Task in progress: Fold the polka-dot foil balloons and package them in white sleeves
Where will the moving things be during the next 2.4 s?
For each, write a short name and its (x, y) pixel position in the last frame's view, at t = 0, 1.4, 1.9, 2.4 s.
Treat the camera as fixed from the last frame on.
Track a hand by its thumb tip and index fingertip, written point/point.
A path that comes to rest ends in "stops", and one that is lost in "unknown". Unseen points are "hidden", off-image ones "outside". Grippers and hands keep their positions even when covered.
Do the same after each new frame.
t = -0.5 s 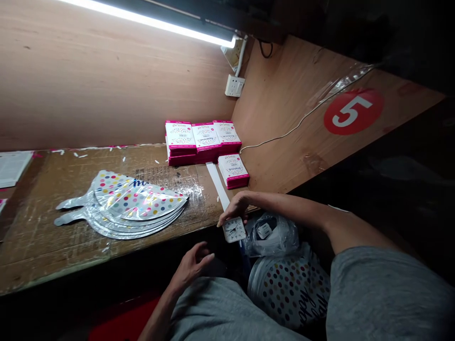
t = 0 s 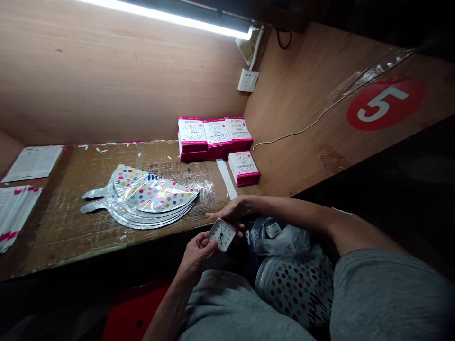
left hand: (218, 240)/(216, 236) (202, 304)/(205, 297) (153, 326)/(157, 327) (147, 335)/outside
right hand: (206, 216)/(226, 241) (218, 294)/(220, 294) unknown

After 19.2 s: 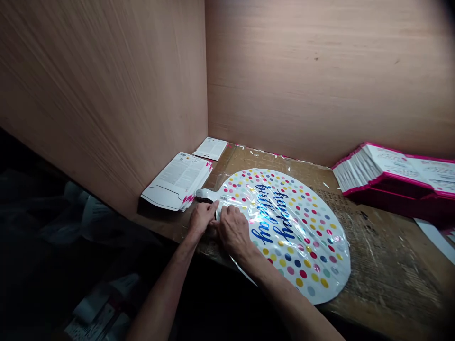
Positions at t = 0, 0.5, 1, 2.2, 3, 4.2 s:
stack of polka-dot foil balloons: (284, 232) (285, 223) (285, 223) hidden (275, 229) (302, 229)
stack of white sleeves: (178, 181) (175, 184) (174, 191) (162, 196) stops
left hand: (215, 202)/(212, 217) (152, 214)/(146, 214) (149, 205)/(130, 216) (174, 238)/(160, 222) (217, 203)/(221, 200) (297, 257)/(288, 232)
right hand: (214, 220)/(222, 215) (207, 165)/(208, 169) unknown

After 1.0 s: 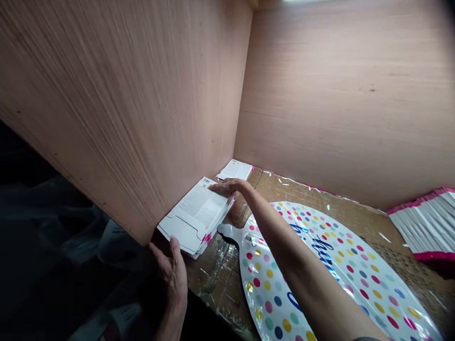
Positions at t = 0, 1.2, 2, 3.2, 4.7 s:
stack of polka-dot foil balloons: (334, 275) hidden (338, 313) outside outside
polka-dot birthday foil balloon: hidden hidden (333, 301) (324, 287) (376, 292)
stack of white sleeves: (197, 216) (184, 223) stops
left hand: (173, 235)/(151, 242) (200, 300)/(185, 272) (247, 245)/(250, 239) outside/(348, 311) (336, 271)/(324, 261)

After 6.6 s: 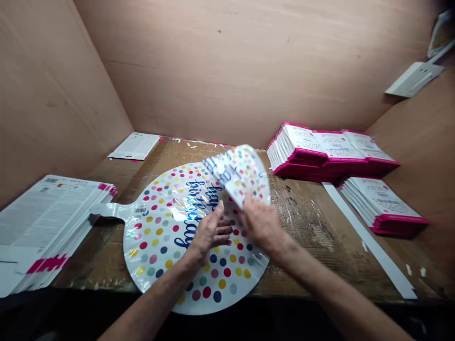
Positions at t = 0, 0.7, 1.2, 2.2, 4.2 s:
polka-dot birthday foil balloon: (240, 176) (204, 236) (197, 214) (207, 212) (236, 263)
left hand: (222, 203)/(227, 209) (162, 256)/(189, 234) (173, 227)/(168, 216) (191, 215)/(188, 220) (190, 215)/(175, 222)
right hand: (240, 208)/(244, 195) (222, 253)/(211, 243) (210, 210)/(222, 220) (221, 210)/(224, 217) (236, 243)/(242, 249)

